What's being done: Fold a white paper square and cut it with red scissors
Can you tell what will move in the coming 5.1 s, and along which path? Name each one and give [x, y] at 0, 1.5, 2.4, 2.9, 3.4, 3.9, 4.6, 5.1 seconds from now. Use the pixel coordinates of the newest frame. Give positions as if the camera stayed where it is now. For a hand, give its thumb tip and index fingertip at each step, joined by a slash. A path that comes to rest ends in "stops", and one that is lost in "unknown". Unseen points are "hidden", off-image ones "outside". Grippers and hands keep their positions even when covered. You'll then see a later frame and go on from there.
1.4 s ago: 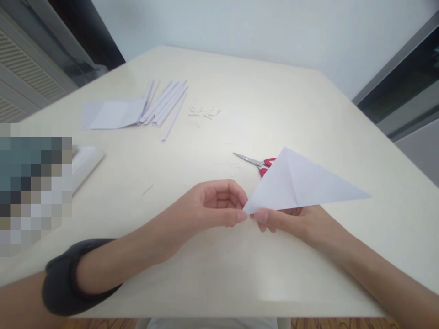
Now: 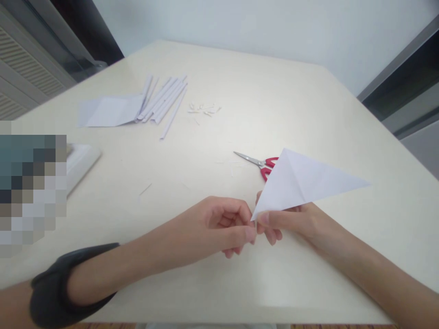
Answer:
folded white paper square: [298, 181] [296, 185] [295, 187] [293, 189] [288, 189] [284, 188] [280, 196] [282, 193]
left hand: [260, 231]/[249, 241] [256, 236]/[249, 271] [255, 236]/[253, 273] [260, 238]/[267, 276] [250, 233]/[240, 279] [260, 232]/[255, 271] [259, 233]/[255, 277] [252, 232]/[244, 273]
right hand: [257, 220]/[268, 236] [256, 231]/[271, 260] [267, 233]/[279, 268] [263, 245]/[283, 272] [267, 230]/[278, 259] [268, 238]/[275, 264] [262, 241]/[263, 266] [265, 235]/[268, 267]

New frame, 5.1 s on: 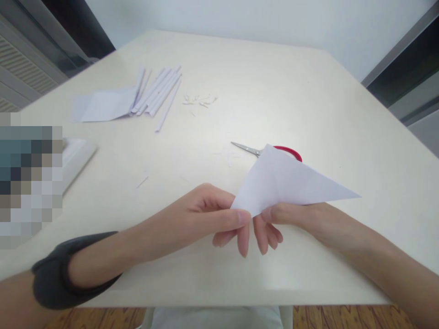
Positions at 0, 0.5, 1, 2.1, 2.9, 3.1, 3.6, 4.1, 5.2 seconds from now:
folded white paper square: [278, 181] [274, 183] [267, 180] [247, 193] [243, 188] [243, 189] [239, 184] [230, 185] [229, 181]
left hand: [249, 221]/[241, 261] [253, 214]/[244, 261] [253, 222]/[243, 257] [244, 229]/[238, 257] [248, 220]/[243, 238] [249, 216]/[245, 230] [243, 215]/[237, 234] [242, 209]/[230, 232] [243, 196]/[240, 212]
right hand: [262, 224]/[264, 254] [260, 213]/[258, 245] [263, 214]/[265, 244] [267, 216]/[266, 241] [256, 206]/[265, 238] [256, 213]/[262, 239] [264, 205]/[263, 230] [275, 188]/[274, 211] [283, 171]/[286, 198]

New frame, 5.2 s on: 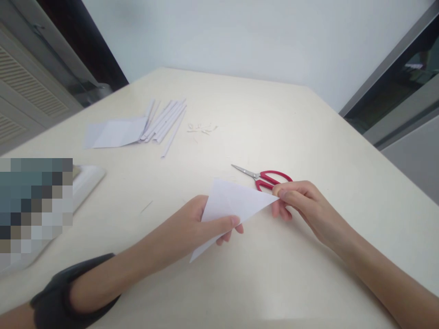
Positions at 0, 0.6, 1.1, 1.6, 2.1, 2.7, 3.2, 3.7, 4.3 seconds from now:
folded white paper square: [230, 206] [246, 222] [240, 221] [246, 213] [240, 210] [230, 205] [230, 203] [225, 196] [229, 198]
left hand: [242, 221]/[240, 236] [226, 235]/[244, 193] [239, 235]/[241, 189] [249, 228]/[244, 182] [248, 217]/[237, 178] [243, 211]/[247, 200] [239, 209]/[247, 195] [233, 201]/[241, 188] [248, 221]/[240, 190]
right hand: [277, 195]/[281, 222] [261, 214]/[262, 250] [247, 229]/[262, 248] [255, 216]/[263, 232] [259, 220]/[262, 232] [254, 232]/[247, 224] [257, 230]/[252, 234] [264, 209]/[258, 202] [251, 218]/[255, 223]

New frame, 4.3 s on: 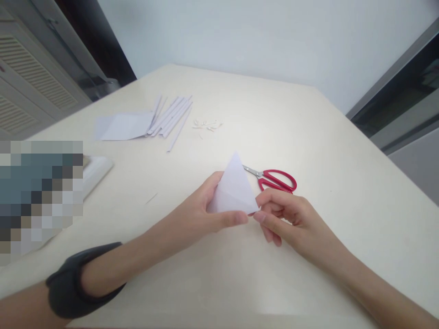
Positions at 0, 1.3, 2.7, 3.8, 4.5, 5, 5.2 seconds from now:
folded white paper square: [233, 192] [245, 212] [237, 212] [249, 228] [260, 221] [262, 213] [264, 213]
left hand: [251, 215]/[243, 185] [246, 207]/[245, 197] [240, 188]/[251, 197] [249, 228]/[257, 202] [248, 222]/[235, 230] [247, 215]/[243, 220] [246, 212]/[244, 224]
right hand: [254, 213]/[258, 218] [256, 213]/[247, 201] [270, 220]/[239, 205] [247, 221]/[261, 219] [253, 208]/[259, 217] [251, 217]/[252, 219] [253, 216]/[253, 220]

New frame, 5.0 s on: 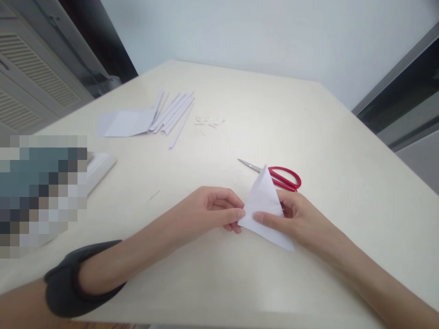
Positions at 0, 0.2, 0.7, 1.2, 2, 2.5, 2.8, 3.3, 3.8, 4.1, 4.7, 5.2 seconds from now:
folded white paper square: [265, 210] [267, 210] [268, 210] [269, 206] [267, 197] [267, 195] [265, 203] [270, 211] [272, 223] [274, 227] [268, 206] [259, 220]
left hand: [250, 211]/[246, 217] [249, 209]/[247, 221] [243, 219]/[245, 220] [244, 210]/[243, 210] [244, 200]/[241, 188] [240, 197]/[239, 187] [242, 207]/[242, 194] [245, 211]/[245, 197] [248, 218]/[249, 207] [249, 220]/[249, 211] [245, 214]/[246, 199] [250, 219]/[263, 215]
right hand: [254, 214]/[254, 216] [256, 213]/[256, 217] [255, 213]/[257, 215] [257, 209]/[260, 212] [261, 198]/[259, 199] [269, 189]/[285, 201] [269, 185]/[274, 191] [267, 193]/[284, 199] [269, 190]/[274, 199] [279, 179]/[268, 194] [269, 190]/[271, 206] [259, 204]/[266, 221]

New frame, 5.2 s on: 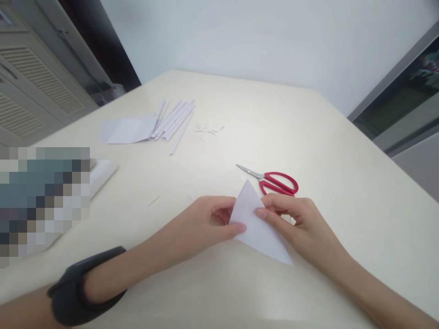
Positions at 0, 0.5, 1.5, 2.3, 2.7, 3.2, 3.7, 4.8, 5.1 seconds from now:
folded white paper square: [255, 227] [246, 233] [231, 234] [232, 236] [232, 230] [219, 211] [223, 206] [242, 226] [246, 230]
left hand: [246, 226]/[259, 221] [245, 222]/[247, 225] [242, 217]/[241, 222] [244, 220]/[245, 221] [244, 216]/[242, 198] [233, 195]/[224, 181] [228, 185]/[221, 176] [241, 218]/[242, 196] [245, 216]/[244, 195]
right hand: [255, 211]/[262, 227] [251, 217]/[258, 226] [246, 225]/[251, 229] [253, 223]/[251, 224] [252, 218]/[256, 221] [261, 208]/[273, 213] [273, 188]/[276, 190] [262, 211]/[265, 201] [262, 213]/[263, 205]

